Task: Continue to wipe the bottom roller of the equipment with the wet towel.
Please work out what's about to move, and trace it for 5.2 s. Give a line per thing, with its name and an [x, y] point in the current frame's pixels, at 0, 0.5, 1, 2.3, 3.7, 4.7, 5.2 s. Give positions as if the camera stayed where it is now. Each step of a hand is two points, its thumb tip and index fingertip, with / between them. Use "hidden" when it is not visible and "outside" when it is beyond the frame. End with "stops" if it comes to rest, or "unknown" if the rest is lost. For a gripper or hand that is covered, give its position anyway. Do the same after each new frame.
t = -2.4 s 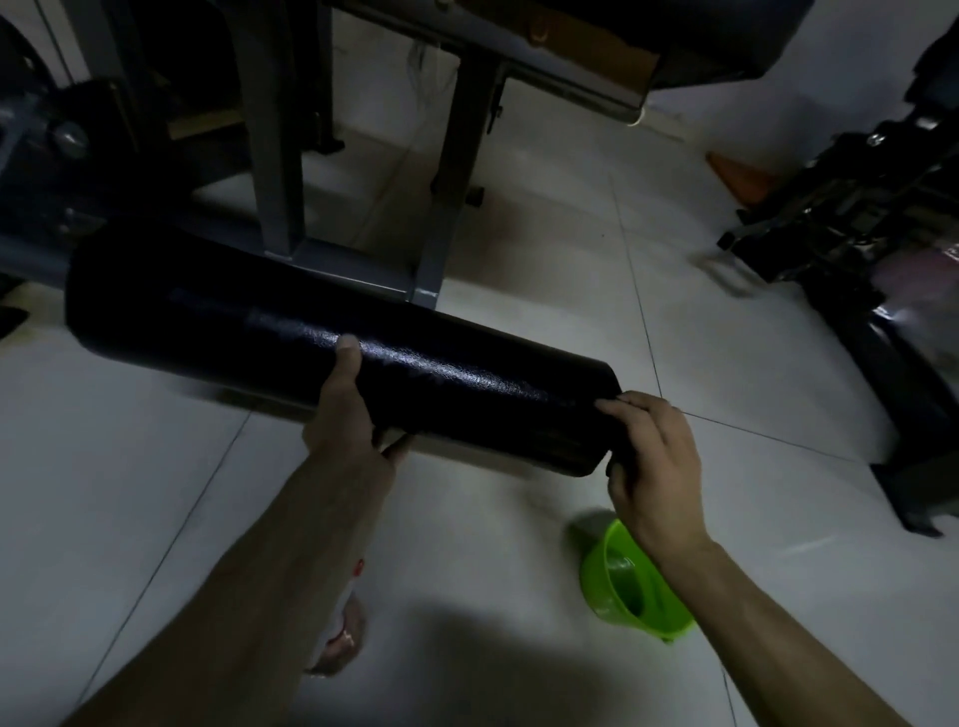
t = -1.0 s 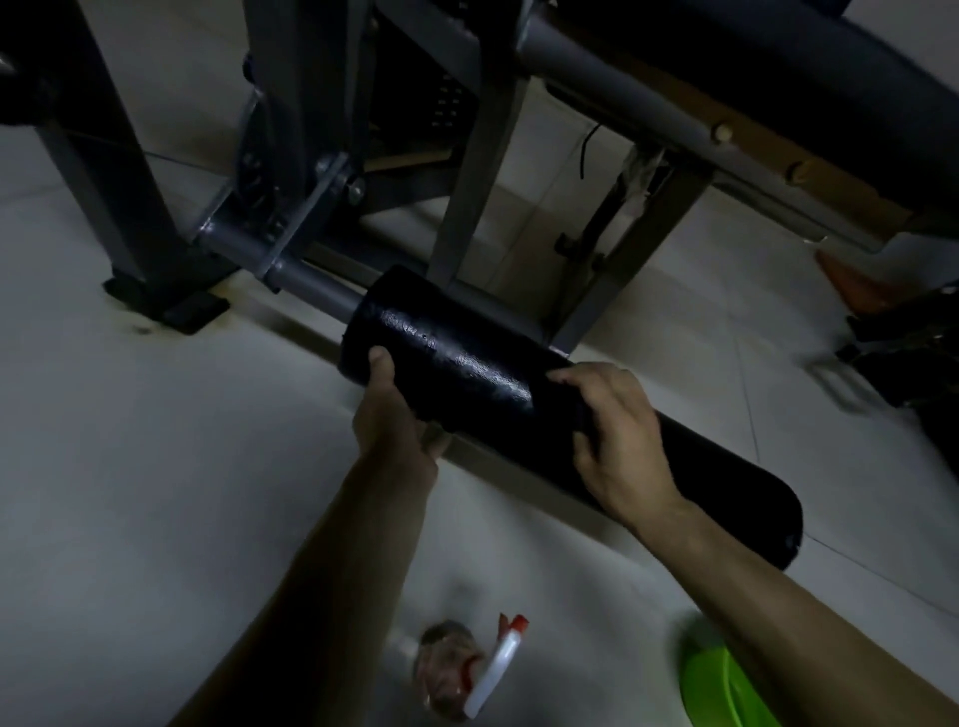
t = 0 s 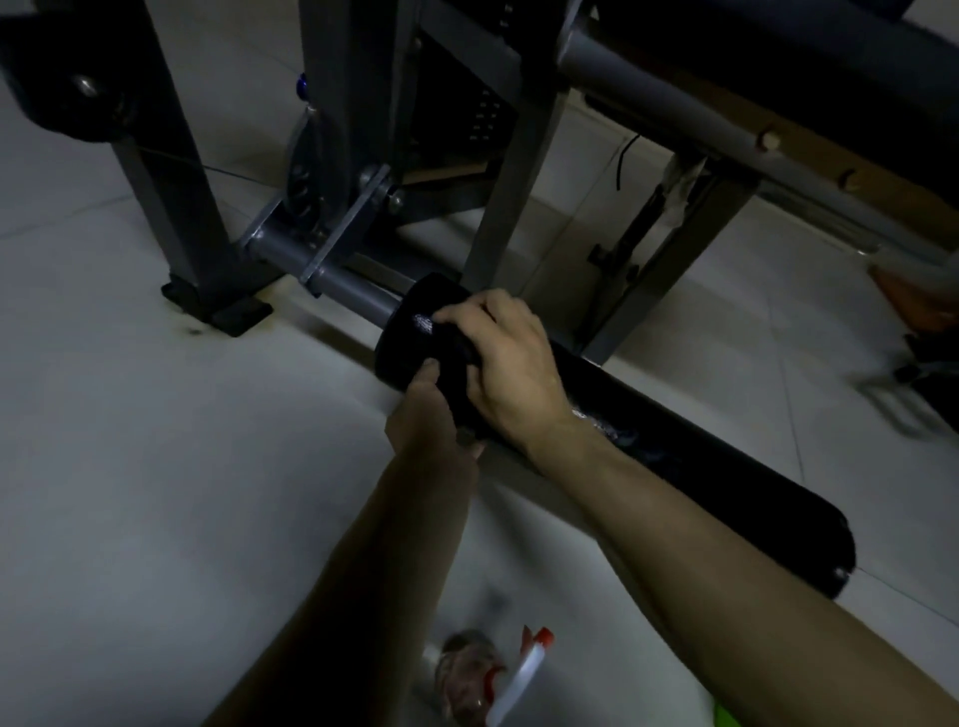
black towel: [460, 351] [799, 554] [723, 514] [626, 445] [568, 425] [860, 574] [831, 567]
black padded roller: [611, 435] [575, 426] [579, 418] [607, 436] [608, 436] [581, 427] [581, 424]
left hand: [441, 365]/[439, 388] [576, 417]/[555, 457] [643, 438]/[602, 467] [447, 379]/[487, 389] [463, 385]/[502, 415] [548, 411]/[563, 459] [643, 448]/[614, 479]
right hand: [473, 360]/[446, 319] [808, 581]/[771, 501] [736, 537]/[714, 466] [622, 454]/[615, 397] [572, 446]/[544, 390] [849, 578]/[841, 510] [814, 591]/[797, 526]

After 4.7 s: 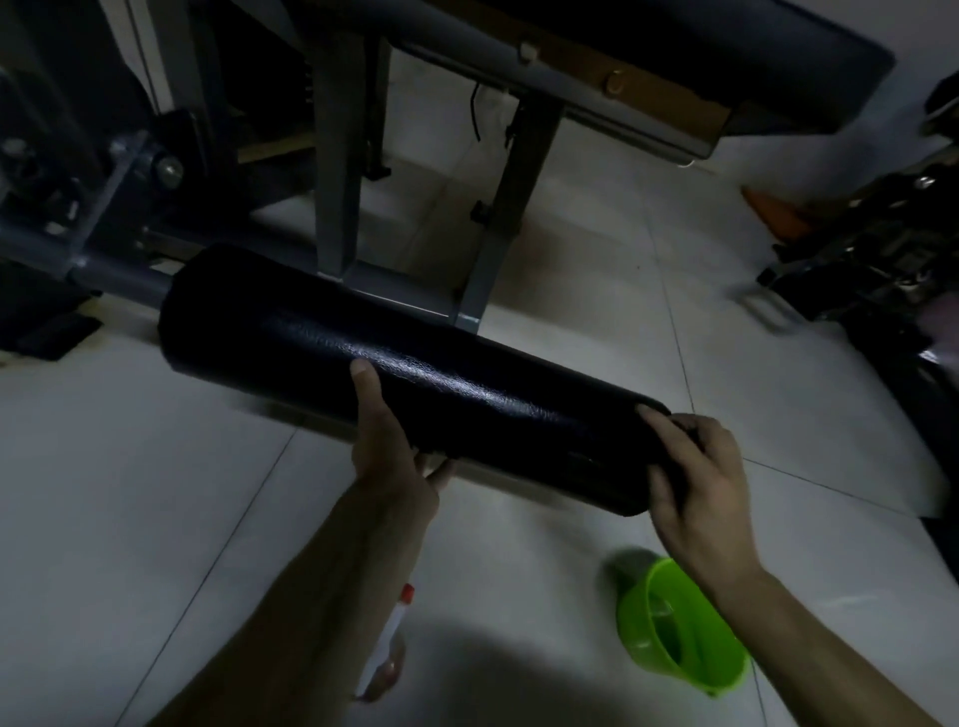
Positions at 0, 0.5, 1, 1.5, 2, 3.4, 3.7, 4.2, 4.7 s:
black towel: [671, 459] [650, 459] [534, 402] [496, 383] [423, 357] [367, 358] [512, 395] [600, 414] [553, 404]
left hand: [362, 369]/[414, 415] [461, 386]/[463, 424] [436, 380]/[460, 413] [279, 369]/[344, 383] [199, 352]/[268, 360] [254, 358]/[330, 382] [309, 364]/[363, 389] [403, 374]/[427, 409] [428, 354]/[441, 391]
right hand: [664, 465]/[652, 405] [640, 484]/[617, 429] [518, 433]/[504, 370] [488, 422]/[462, 355] [430, 386]/[388, 337] [370, 398]/[327, 355] [500, 429]/[474, 380] [576, 438]/[564, 389] [536, 436]/[523, 381]

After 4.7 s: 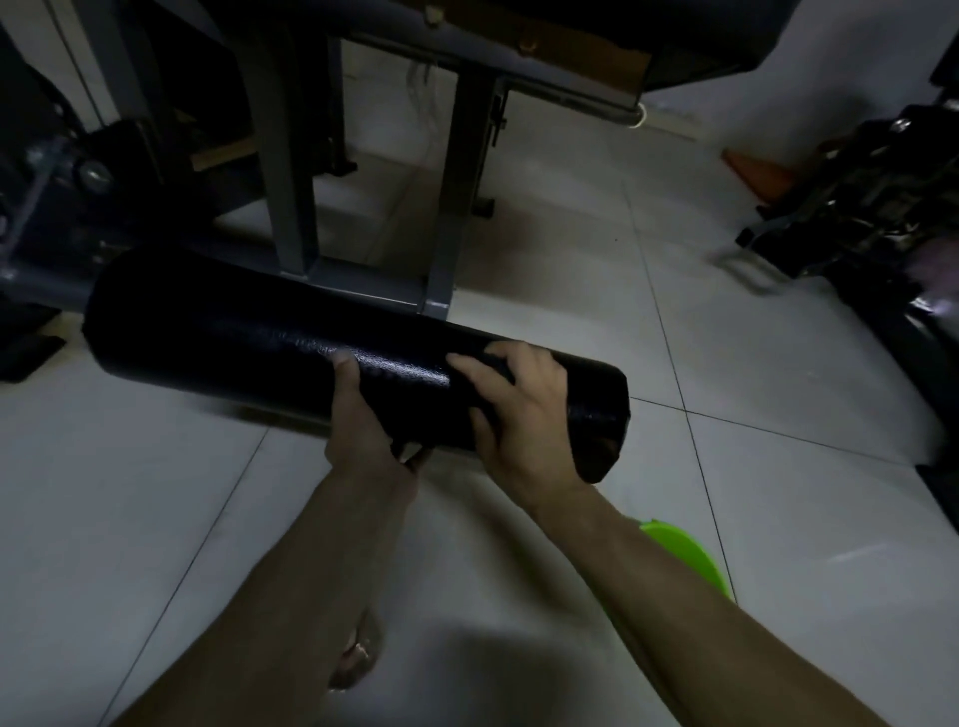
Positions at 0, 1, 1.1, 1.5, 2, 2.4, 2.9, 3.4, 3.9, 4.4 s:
black towel: [493, 375] [593, 409] [540, 383] [209, 312] [294, 318] [181, 301] [170, 294] [476, 359] [569, 400] [520, 388]
black padded roller: [355, 364] [367, 368] [370, 364] [374, 369] [382, 370] [378, 372] [386, 372] [370, 368] [357, 365] [349, 364]
left hand: [351, 333]/[388, 374] [261, 361]/[334, 390] [259, 365]/[334, 397] [192, 354]/[264, 341] [137, 348]/[214, 358] [146, 350]/[214, 356] [180, 360]/[246, 369] [280, 355]/[320, 385] [369, 362]/[381, 410] [391, 342]/[395, 389]
right hand: [477, 408]/[461, 355] [568, 431]/[563, 371] [520, 413]/[508, 353] [200, 352]/[177, 293] [301, 357]/[252, 308] [181, 332]/[153, 302] [164, 349]/[128, 285] [470, 401]/[440, 339] [564, 431]/[535, 378] [512, 427]/[484, 364]

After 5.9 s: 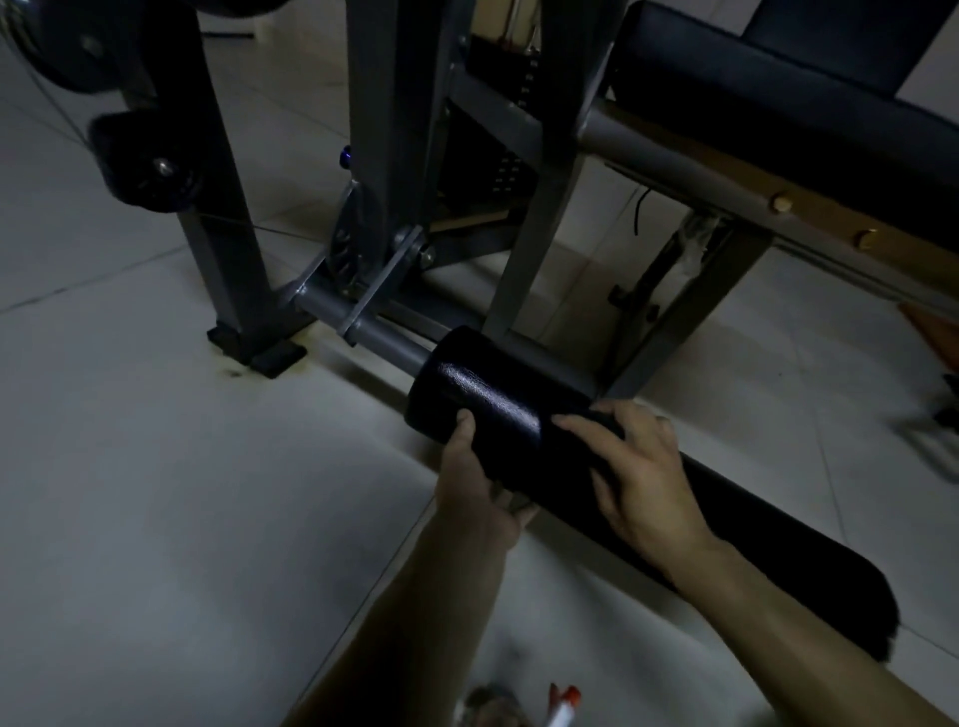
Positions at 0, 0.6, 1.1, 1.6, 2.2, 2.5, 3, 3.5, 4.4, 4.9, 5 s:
black towel: [599, 432] [688, 493] [679, 485] [922, 663] [863, 635] [786, 572] [639, 468] [631, 456] [463, 361] [571, 425] [509, 391]
black padded roller: [647, 498] [629, 486] [616, 482] [603, 476] [602, 471] [603, 470] [627, 488] [635, 490] stops
left hand: [474, 411]/[508, 438] [562, 446]/[566, 486] [615, 470]/[597, 499] [673, 492]/[639, 524] [678, 476]/[642, 511] [640, 468]/[621, 507] [510, 437]/[534, 468] [452, 424]/[490, 438] [474, 434]/[490, 444] [486, 435]/[489, 451] [487, 437]/[493, 453]
right hand: [597, 456]/[564, 414] [682, 526]/[649, 471] [661, 519]/[651, 461] [880, 681]/[878, 602] [832, 664]/[829, 590] [769, 602]/[753, 538] [622, 503]/[609, 442] [615, 496]/[594, 431] [465, 407]/[437, 357] [558, 468]/[537, 404] [504, 434]/[484, 377]

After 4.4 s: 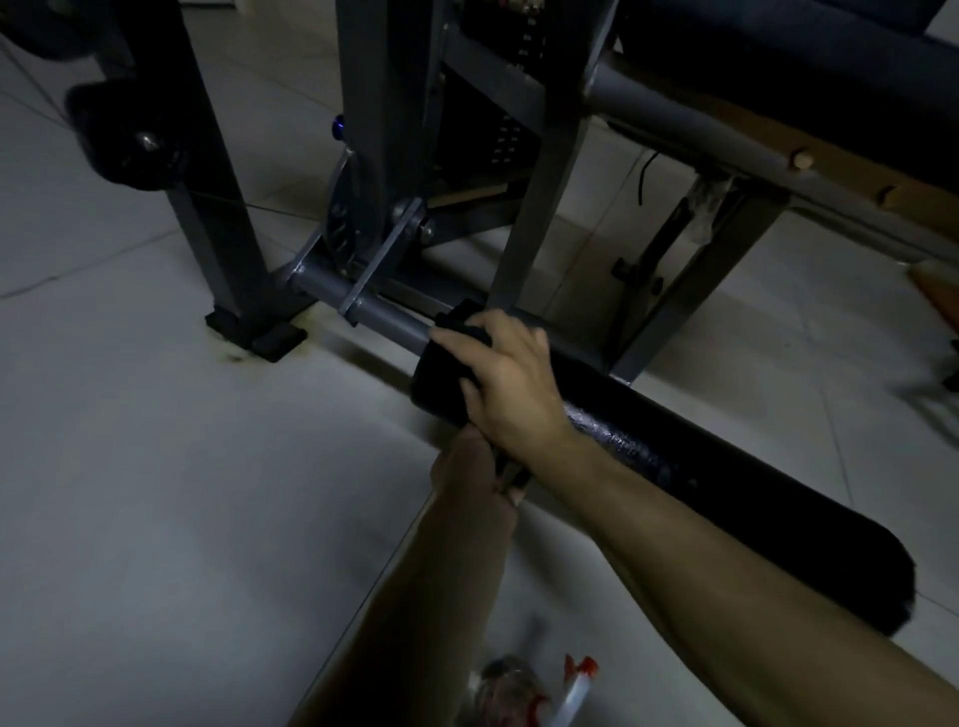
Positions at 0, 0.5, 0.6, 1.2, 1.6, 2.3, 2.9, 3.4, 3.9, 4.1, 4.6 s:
black towel: [469, 337] [582, 400] [517, 367] [813, 543] [773, 514] [944, 633] [953, 632] [718, 461] [485, 345] [442, 324] [516, 550]
black padded roller: [659, 471] [655, 470] [651, 466] [616, 449] [604, 447] [586, 436] [586, 438] [628, 457] [657, 463] [660, 465] [626, 457]
left hand: [482, 413]/[498, 422] [495, 413]/[498, 429] [496, 415]/[502, 431] [604, 448]/[598, 485] [664, 469]/[640, 501] [724, 483]/[679, 504] [669, 465]/[609, 505] [562, 420]/[540, 458] [470, 420]/[497, 423] [440, 401]/[464, 396] [499, 515]/[517, 496]
right hand: [473, 385]/[442, 334] [569, 444]/[547, 380] [514, 411]/[491, 354] [790, 575]/[774, 507] [758, 553]/[739, 483] [909, 655]/[905, 585] [921, 655]/[916, 579] [705, 494]/[688, 436] [482, 375]/[462, 332] [446, 362]/[423, 313] [534, 548]/[519, 488]

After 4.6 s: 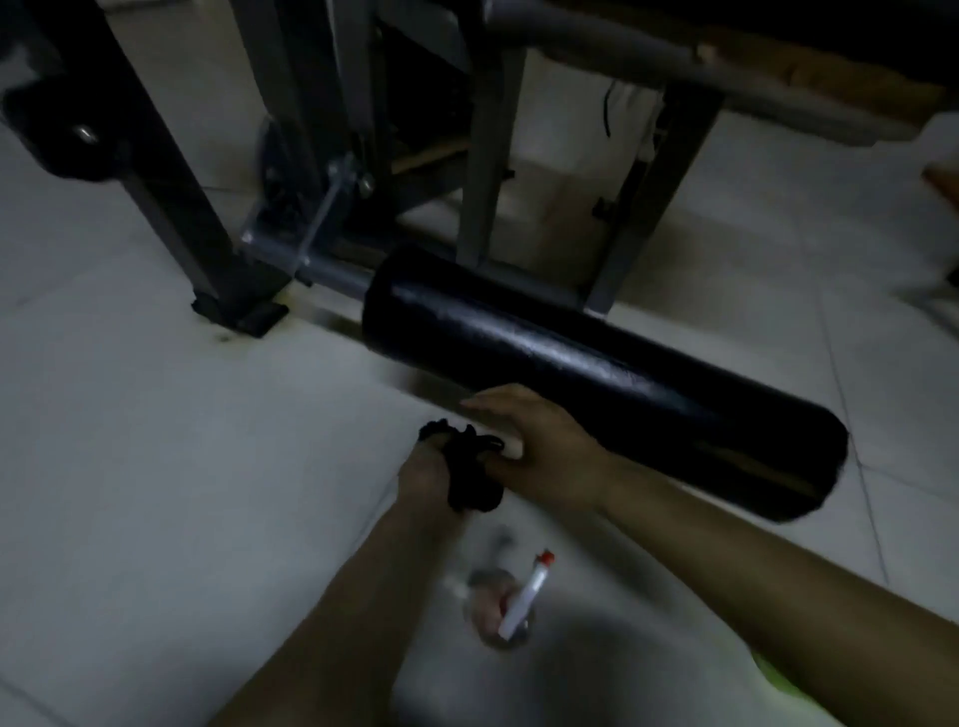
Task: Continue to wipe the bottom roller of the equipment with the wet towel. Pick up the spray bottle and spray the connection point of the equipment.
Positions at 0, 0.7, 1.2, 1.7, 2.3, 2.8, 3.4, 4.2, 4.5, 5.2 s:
black towel: [466, 463] [498, 545] outside hidden hidden hidden hidden hidden hidden hidden
clear spray bottle with white and red nozzle: [502, 606] [525, 603] outside hidden hidden hidden hidden outside hidden outside
left hand: [452, 437]/[469, 419] [545, 506]/[521, 530] outside unknown
right hand: [473, 455]/[464, 409] [565, 573]/[582, 588] unknown

